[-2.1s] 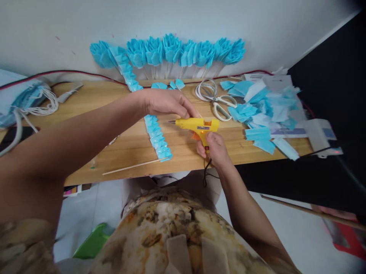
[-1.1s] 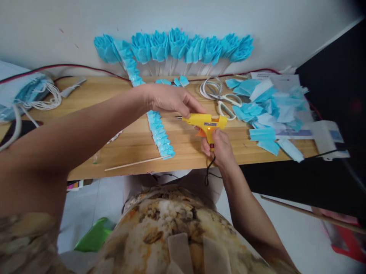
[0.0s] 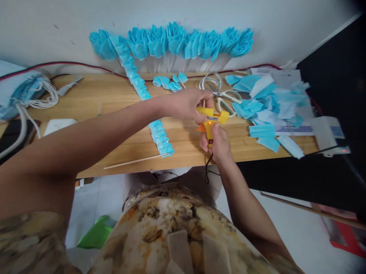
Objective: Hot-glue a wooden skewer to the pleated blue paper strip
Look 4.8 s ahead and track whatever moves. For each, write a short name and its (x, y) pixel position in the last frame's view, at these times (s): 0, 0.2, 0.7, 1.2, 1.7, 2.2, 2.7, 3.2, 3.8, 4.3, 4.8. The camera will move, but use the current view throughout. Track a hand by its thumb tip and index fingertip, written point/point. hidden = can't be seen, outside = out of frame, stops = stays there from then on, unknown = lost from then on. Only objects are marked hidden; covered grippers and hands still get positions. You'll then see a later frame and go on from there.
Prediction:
yellow hot glue gun: (210, 119) (209, 119) (209, 119) (209, 119) (208, 120) (210, 120) (203, 122) (203, 123) (201, 127) stops
left hand: (204, 124)/(207, 113) (204, 125)/(208, 114) (201, 124)/(207, 114) (202, 125)/(208, 114) (197, 121)/(206, 115) (209, 121)/(207, 114) (192, 119)/(203, 119) (202, 119)/(204, 118) (192, 121)/(203, 122) (192, 123)/(201, 124) (204, 124)/(201, 126)
right hand: (216, 120)/(207, 136) (216, 120)/(205, 136) (217, 120)/(203, 135) (216, 120)/(203, 135) (215, 120)/(205, 136) (215, 122)/(202, 135) (211, 125)/(202, 138) (208, 126)/(201, 142) (209, 132)/(205, 146) (205, 132)/(202, 152) (206, 132)/(202, 148)

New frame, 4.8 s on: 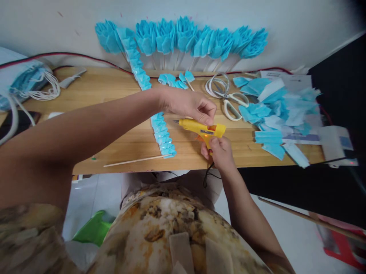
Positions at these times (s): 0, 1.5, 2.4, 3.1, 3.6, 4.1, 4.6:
yellow hot glue gun: (205, 131) (205, 132) (208, 128) (214, 124) (214, 122) (223, 110) (208, 116)
left hand: (212, 127)/(207, 128) (199, 120)/(206, 125) (201, 118)/(196, 122) unknown
right hand: (212, 135)/(205, 152) (211, 137)/(206, 153) (215, 133)/(209, 148) (222, 128)/(209, 139) (221, 126)/(204, 133) (227, 116)/(208, 122) (205, 125)/(194, 128)

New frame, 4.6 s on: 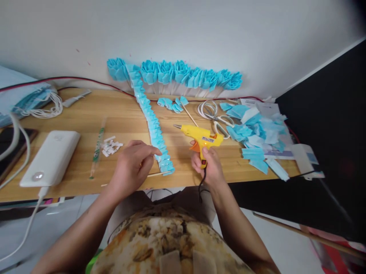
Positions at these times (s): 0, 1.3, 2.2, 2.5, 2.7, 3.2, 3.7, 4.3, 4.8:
yellow hot glue gun: (202, 138) (179, 147) (177, 148) (176, 148) (175, 147) (175, 148) (172, 154) stops
left hand: (151, 153)/(162, 158) (153, 146)/(158, 149) (172, 153)/(177, 143) (172, 151)/(176, 145) (171, 150)/(174, 144) (171, 146)/(173, 141) (173, 137)/(170, 146) (172, 143)/(171, 145) (170, 140)/(169, 145)
right hand: (201, 146)/(191, 147) (185, 156)/(187, 141) (183, 158)/(190, 138) (183, 159)/(194, 135) (184, 158)/(193, 135) (183, 157)/(194, 135) (186, 159)/(189, 138) (186, 157)/(191, 137) (188, 157)/(187, 138)

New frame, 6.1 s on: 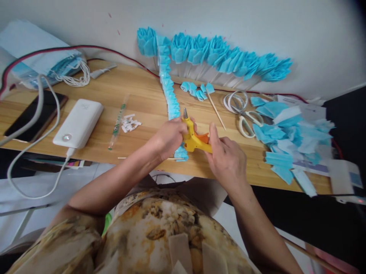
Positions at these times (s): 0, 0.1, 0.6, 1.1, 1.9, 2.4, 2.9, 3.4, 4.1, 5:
yellow hot glue gun: (192, 139) (192, 137) (196, 135) (199, 135) (204, 133) (236, 123) (236, 123) (213, 135) (201, 131) (203, 132)
left hand: (188, 132)/(193, 123) (187, 135)/(193, 122) (190, 128)/(198, 113) (189, 125)/(193, 113) (184, 127)/(185, 126) (196, 119)/(189, 124) (189, 116)/(188, 128) (192, 123)/(190, 133) (201, 133)/(198, 132) (196, 132)/(197, 133)
right hand: (210, 145)/(212, 120) (210, 145)/(212, 119) (210, 143)/(217, 119) (212, 144)/(215, 121) (210, 144)/(219, 126) (241, 132)/(230, 140) (239, 127)/(230, 136) (219, 148)/(223, 136) (211, 142)/(207, 139) (212, 142)/(208, 140)

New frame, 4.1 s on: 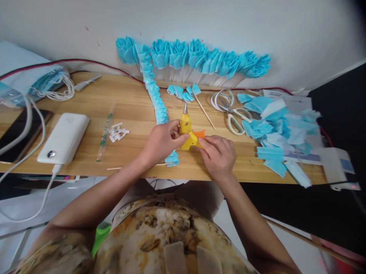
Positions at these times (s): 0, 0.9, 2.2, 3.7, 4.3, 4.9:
yellow hot glue gun: (189, 134) (190, 134) (190, 133) (195, 132) (192, 133) (200, 131)
left hand: (187, 136)/(185, 135) (184, 136)/(184, 136) (185, 132)/(189, 126) (192, 122)/(195, 123) (191, 121)/(193, 122) (191, 128)/(197, 122)
right hand: (200, 143)/(195, 141) (200, 143)/(196, 141) (202, 141)/(199, 141) (202, 143)/(202, 138) (202, 143)/(198, 141) (205, 142)/(207, 136)

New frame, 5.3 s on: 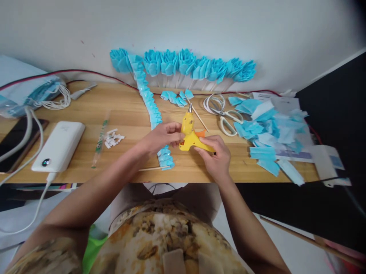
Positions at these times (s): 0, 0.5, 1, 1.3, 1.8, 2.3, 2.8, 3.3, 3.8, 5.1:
yellow hot glue gun: (189, 135) (189, 134) (188, 136) (189, 135) (187, 138) (186, 137) (187, 137) (182, 137) (166, 136) (124, 140)
left hand: (188, 138)/(185, 137) (187, 134)/(186, 135) (193, 130)/(182, 134) (191, 131)/(184, 136) (187, 136)/(181, 137) (190, 135)/(183, 136) (183, 137)/(182, 140) (187, 138)/(177, 135) (170, 115)/(158, 133) (99, 119)/(104, 136)
right hand: (196, 145)/(198, 139) (195, 147)/(196, 140) (194, 148)/(195, 140) (194, 147)/(196, 140) (193, 148)/(195, 141) (193, 148)/(194, 141) (194, 149)/(195, 142) (190, 148)/(189, 141) (175, 148)/(170, 140) (137, 147)/(131, 142)

